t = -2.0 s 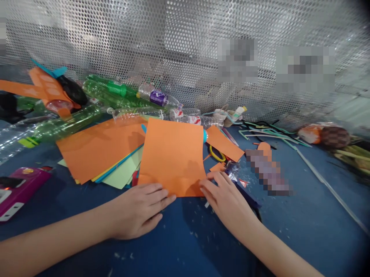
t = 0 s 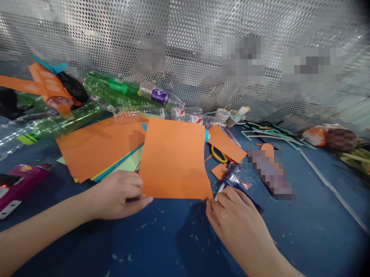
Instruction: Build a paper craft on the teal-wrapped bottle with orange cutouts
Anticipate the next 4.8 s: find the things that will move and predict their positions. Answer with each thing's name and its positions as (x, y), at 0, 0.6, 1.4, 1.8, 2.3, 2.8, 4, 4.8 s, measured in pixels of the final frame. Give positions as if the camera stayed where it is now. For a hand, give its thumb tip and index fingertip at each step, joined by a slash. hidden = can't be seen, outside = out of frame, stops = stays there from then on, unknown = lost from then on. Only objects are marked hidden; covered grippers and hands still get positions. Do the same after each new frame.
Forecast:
large orange paper sheet: (174, 160) (174, 160) (172, 161) (173, 161) (172, 162) (173, 161) (172, 161) (170, 138)
small orange paper offcut: (226, 145) (226, 145) (226, 145) (226, 145) (226, 145) (225, 140) (212, 149) (224, 153)
left hand: (149, 198)/(136, 206) (144, 195)/(127, 206) (154, 202)/(150, 211) (145, 192)/(137, 204) (148, 187)/(149, 188) (153, 198)/(165, 176) (152, 199)/(163, 176) (139, 171)/(138, 159)
right hand: (214, 201)/(212, 210) (217, 201)/(212, 211) (196, 202)/(192, 206) (206, 197)/(207, 210) (202, 188)/(196, 175) (216, 168)/(233, 147) (212, 156)/(208, 148) (209, 173)/(203, 170)

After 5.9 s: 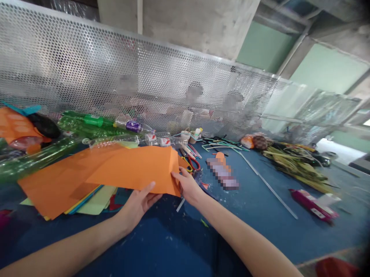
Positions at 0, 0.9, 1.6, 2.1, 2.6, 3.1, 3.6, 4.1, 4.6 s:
large orange paper sheet: (139, 168) (137, 172) (135, 172) (136, 171) (143, 170) (146, 171) (132, 148) (117, 140) (119, 154)
scissors with yellow and red handles: (190, 162) (190, 162) (195, 154) (198, 149) (193, 157) (191, 155) (187, 167) (166, 193) (168, 195)
left hand: (155, 182)/(157, 177) (156, 186)/(153, 176) (158, 186)/(155, 176) (156, 185)/(154, 174) (159, 188)/(155, 176) (160, 190)/(154, 177) (146, 160)/(145, 152) (133, 149)/(133, 146) (147, 159)/(151, 163)

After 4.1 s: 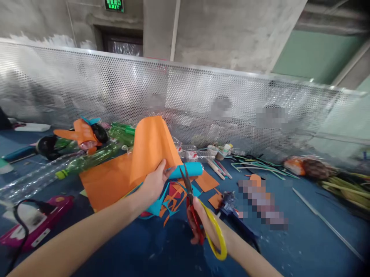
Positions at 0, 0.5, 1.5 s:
large orange paper sheet: (153, 150) (155, 163) (164, 162)
left hand: (165, 160)/(165, 157) (179, 172)/(181, 176) (180, 173)/(181, 175)
right hand: (189, 195)/(190, 219) (191, 204)/(187, 219) (196, 201)/(193, 221)

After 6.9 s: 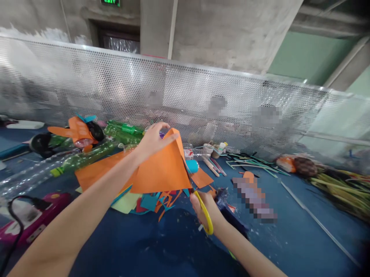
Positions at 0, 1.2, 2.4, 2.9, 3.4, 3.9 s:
large orange paper sheet: (161, 166) (155, 182) (150, 198) (151, 198) stops
left hand: (178, 137)/(174, 135) (175, 135)/(174, 138) (166, 157)/(170, 156) (169, 158)/(173, 157) (168, 159)/(172, 157) (169, 147)/(170, 155)

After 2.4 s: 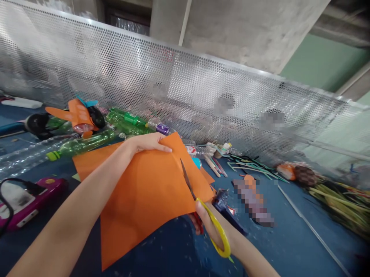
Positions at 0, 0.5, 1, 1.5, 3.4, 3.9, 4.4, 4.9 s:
large orange paper sheet: (151, 194) (153, 194) (153, 194) (154, 192) (152, 191) (150, 189) (149, 195) (147, 201)
left hand: (172, 152)/(175, 152) (175, 154)/(179, 153) (175, 154)/(178, 153) (176, 142)/(176, 151) (165, 156)/(174, 151) (168, 154)/(179, 126) (166, 156)/(180, 145) (167, 160)/(184, 147)
right hand: (194, 200)/(197, 226) (193, 201)/(198, 227) (190, 199)/(190, 216) unknown

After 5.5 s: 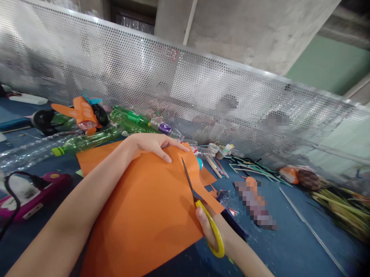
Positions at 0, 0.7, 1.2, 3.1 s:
large orange paper sheet: (149, 209) (147, 211) (146, 212) (147, 217)
left hand: (171, 163)/(190, 151) (171, 164)/(189, 151) (170, 163)/(189, 150) (173, 171)/(195, 158)

